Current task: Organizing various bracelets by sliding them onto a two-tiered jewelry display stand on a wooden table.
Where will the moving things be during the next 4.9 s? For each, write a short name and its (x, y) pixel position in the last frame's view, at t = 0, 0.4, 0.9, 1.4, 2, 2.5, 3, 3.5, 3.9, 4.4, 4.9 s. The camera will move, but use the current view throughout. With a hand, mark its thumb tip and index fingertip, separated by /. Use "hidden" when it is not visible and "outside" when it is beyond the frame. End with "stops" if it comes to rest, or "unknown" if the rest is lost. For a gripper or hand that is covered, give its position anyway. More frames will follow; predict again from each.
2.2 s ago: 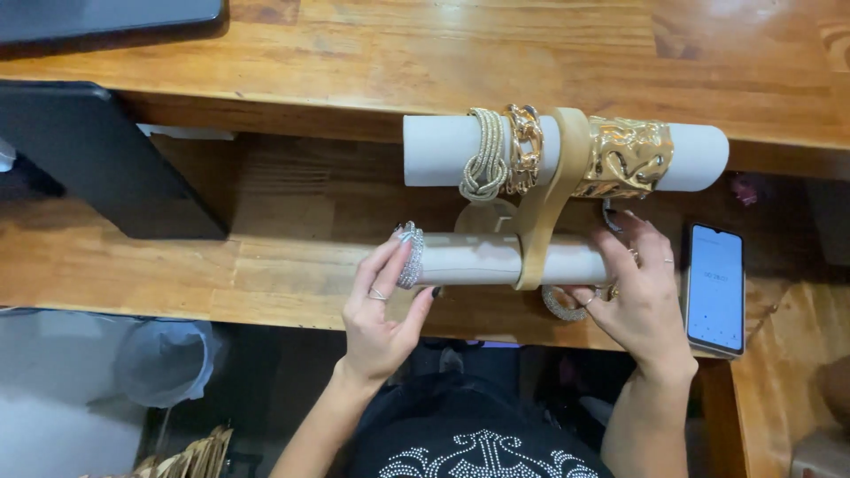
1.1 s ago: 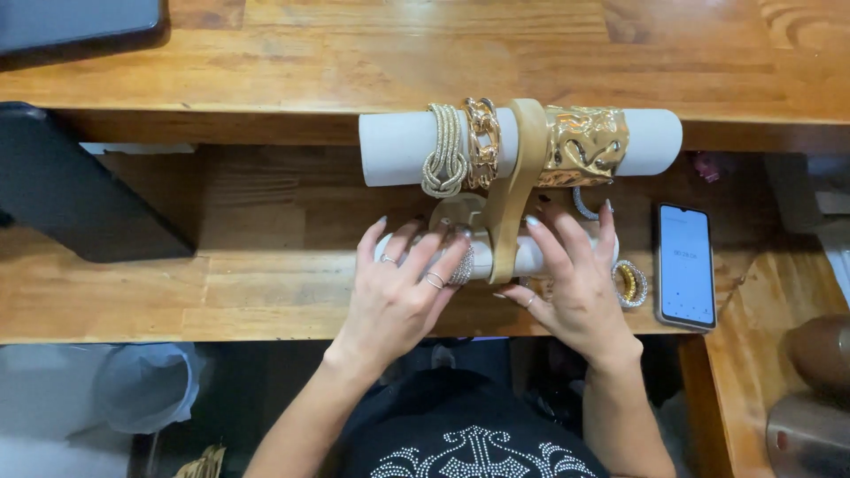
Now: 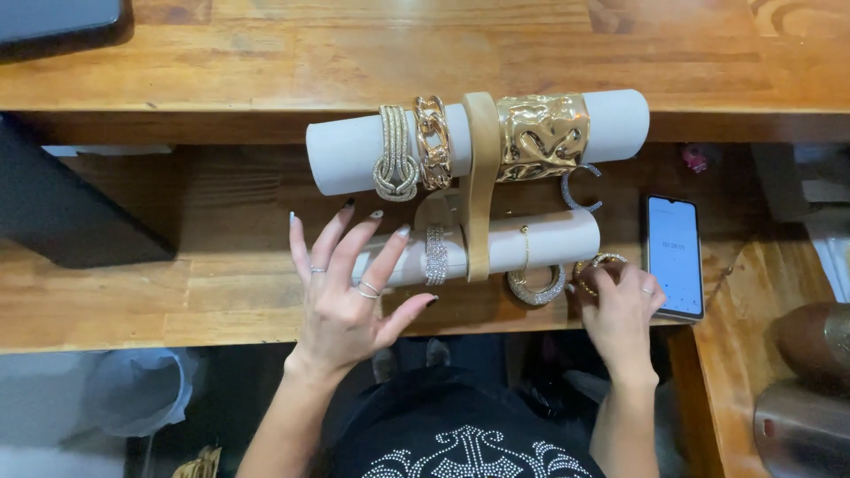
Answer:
gold beaded bracelet: (596, 274) (615, 249) (668, 126) (630, 131) (602, 158) (581, 141) stops
silver crystal bead bracelet: (600, 275) (600, 275) (600, 275) (600, 275) (600, 275) (600, 275) (606, 247) (523, 293) (442, 316) (333, 256) (357, 255)
left hand: (434, 295)/(409, 234) (358, 269)/(338, 233) (372, 242)/(290, 167) (368, 186)/(343, 138) (380, 182)/(358, 129) (369, 176)/(332, 110) (321, 225)/(270, 171) (493, 334)/(509, 334) (469, 317)/(488, 318) (366, 291)/(328, 225) (389, 290)/(364, 219)
right hand: (579, 291)/(588, 277) (603, 259)/(612, 260) (709, 128)/(710, 130) (637, 140)/(648, 91) (630, 144)/(624, 111) (722, 188)/(720, 171) (613, 271)/(608, 253) (585, 329)/(583, 314) (501, 333)/(493, 321) (575, 266)/(617, 204) (559, 260)/(584, 208)

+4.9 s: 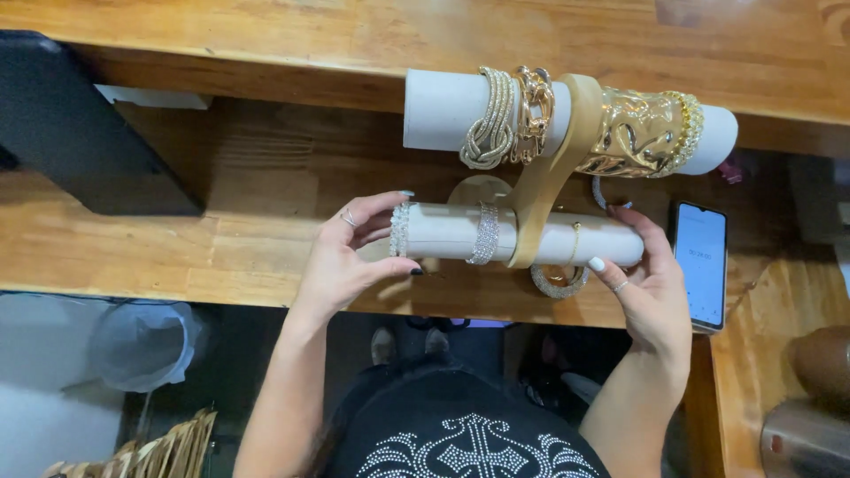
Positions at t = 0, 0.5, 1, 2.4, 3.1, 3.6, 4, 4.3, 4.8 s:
silver crystal bead bracelet: (400, 231) (409, 245) (434, 239) (449, 237) stops
thick rhinestone cuff: (559, 279) (559, 279) (559, 279) (645, 238) (628, 235) (622, 243) (621, 243) (621, 246) (634, 232)
left hand: (422, 270)/(404, 195) (415, 272)/(426, 210) (436, 269)/(439, 207) (406, 263)/(420, 214) (406, 264)/(422, 216) (408, 266)/(427, 217) (406, 260)/(425, 210) (411, 262)/(428, 211) (415, 266)/(425, 207)
right hand: (594, 258)/(626, 208) (580, 257)/(621, 204) (582, 260)/(621, 210) (650, 250)/(656, 231) (610, 242)/(636, 198) (581, 282)/(632, 202) (580, 280)/(617, 207) (567, 296)/(621, 205) (556, 287)/(579, 237)

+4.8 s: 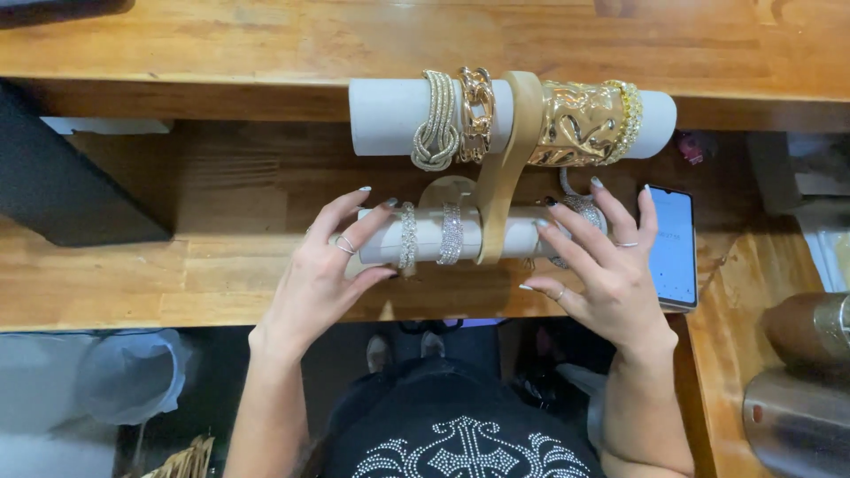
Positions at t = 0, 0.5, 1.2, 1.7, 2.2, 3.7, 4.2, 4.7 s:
gold beaded bracelet: (626, 122) (626, 122) (626, 122) (626, 122) (626, 122) (615, 238) hidden hidden
thick rhinestone cuff: (584, 219) (573, 244) stops
gold rope knot bracelet: (436, 123) (436, 123) (379, 136) (302, 169) (333, 227) hidden hidden (309, 212)
left hand: (385, 271)/(387, 212) (383, 209)/(355, 164) (400, 168)/(384, 84) (327, 192)/(294, 134) (335, 249)/(293, 214) (402, 166)/(418, 108) (369, 224)/(360, 201) (401, 281)/(415, 228)
right hand: (524, 279)/(541, 229) (624, 233)/(659, 203) (498, 185)/(512, 88) (497, 183)/(523, 83) (596, 186)/(644, 94) (602, 265)/(632, 217) (587, 281)/(607, 227) (533, 299)/(554, 261)

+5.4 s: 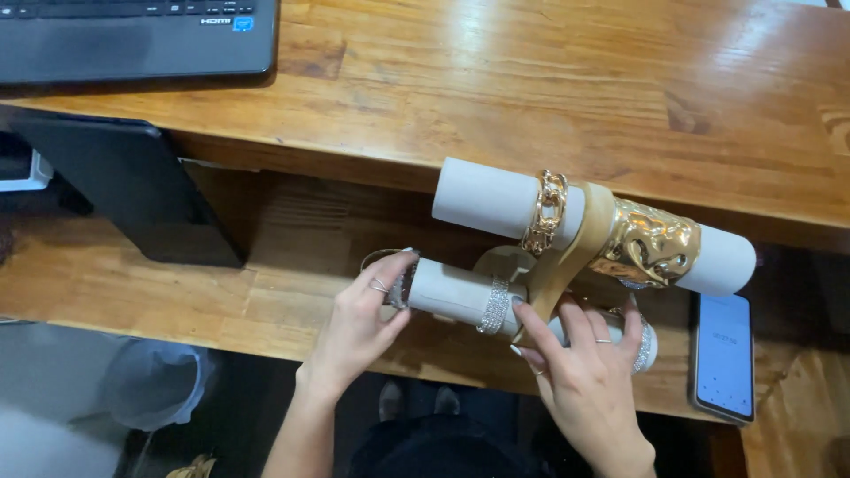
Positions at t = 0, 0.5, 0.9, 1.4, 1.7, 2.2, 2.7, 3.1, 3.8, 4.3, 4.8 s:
silver rhinestone band bracelet: (495, 305) (495, 305) (495, 305) (495, 305) (498, 308) (483, 306) (493, 299) (498, 308) (497, 305) (419, 290) (357, 319)
silver crystal bead bracelet: (400, 284) (401, 305) (411, 308) (399, 306) stops
thick rhinestone cuff: (644, 347) (644, 347) (644, 347) (622, 340) (623, 347) (694, 356) (606, 379) (609, 362) hidden hidden hidden
left hand: (404, 311)/(415, 255) (406, 327)/(408, 276) (410, 333)/(392, 278) (455, 344)/(473, 338) (479, 318)/(500, 296) (468, 307)/(483, 294) (474, 307)/(495, 293) (485, 312)/(497, 292) (495, 319)/(516, 300) (425, 307)/(419, 273) (375, 337)/(343, 298)
right hand: (527, 348)/(522, 310) (539, 348)/(529, 312) (605, 368)/(650, 336) (582, 368)/(624, 317) (585, 369)/(624, 316) (648, 362)/(715, 326) (575, 383)/(642, 363) (578, 358)/(636, 324) (521, 376)/(546, 317) (524, 366)/(531, 317) (532, 361)/(538, 319)

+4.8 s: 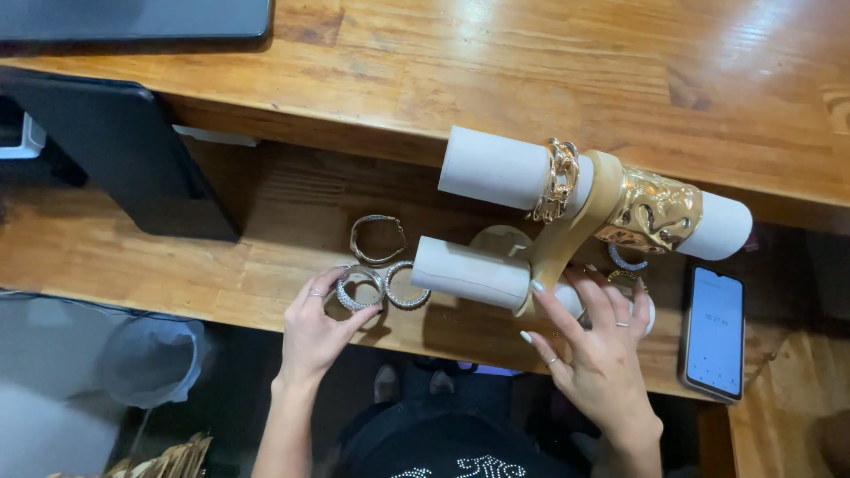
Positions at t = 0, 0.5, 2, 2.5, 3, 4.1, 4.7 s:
silver rhinestone band bracelet: (360, 289) (373, 273) stops
thin gold bangle: (584, 300) (584, 300) (691, 327) (675, 330) (636, 270) hidden hidden
gold chain link bracelet: (558, 181) (558, 181) (558, 181) (558, 181) (558, 181) (558, 181) (527, 187)
wide hammered gold cuff: (655, 211) (655, 211) (655, 211) (655, 211) (655, 211) (655, 211) (621, 198)
left hand: (377, 311)/(345, 271) (377, 299)/(329, 245) (463, 291)/(466, 259) (472, 297)/(468, 257) (472, 298)/(464, 272) (544, 233)/(580, 130) (505, 214)/(543, 143)
right hand: (533, 333)/(539, 291) (558, 335)/(602, 293) (660, 350)/(734, 317) (650, 334)/(689, 304) (637, 277)/(679, 283) (596, 240)/(660, 154) (600, 240)/(620, 154)

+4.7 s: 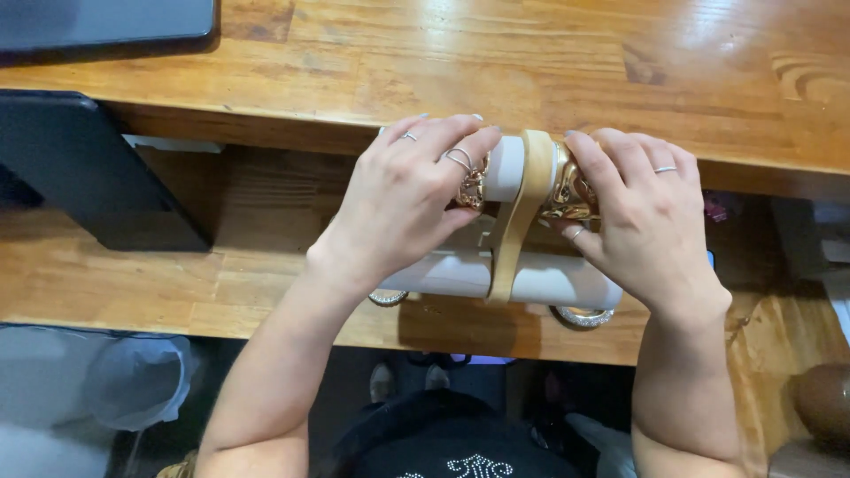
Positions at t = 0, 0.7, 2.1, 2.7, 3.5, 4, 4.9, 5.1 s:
gold chain link bracelet: (471, 179) (394, 161) (303, 223) (311, 227) stops
wide hammered gold cuff: (574, 183) (580, 184) (595, 188) (603, 182) (695, 187) (732, 285) (640, 308) (645, 299)
left hand: (466, 207)/(493, 133) (390, 209)/(409, 124) (311, 238)/(271, 217) (310, 245)/(268, 208) (439, 190)/(424, 130) (433, 195)/(418, 116) (325, 251)/(300, 227) (334, 318)/(332, 312)
right hand: (562, 226)/(572, 139) (573, 221)/(574, 143) (580, 229)/(599, 143) (606, 218)/(608, 135) (657, 203)/(709, 149) (708, 280)/(807, 262) (621, 326)/(665, 280) (624, 321)/(679, 274)

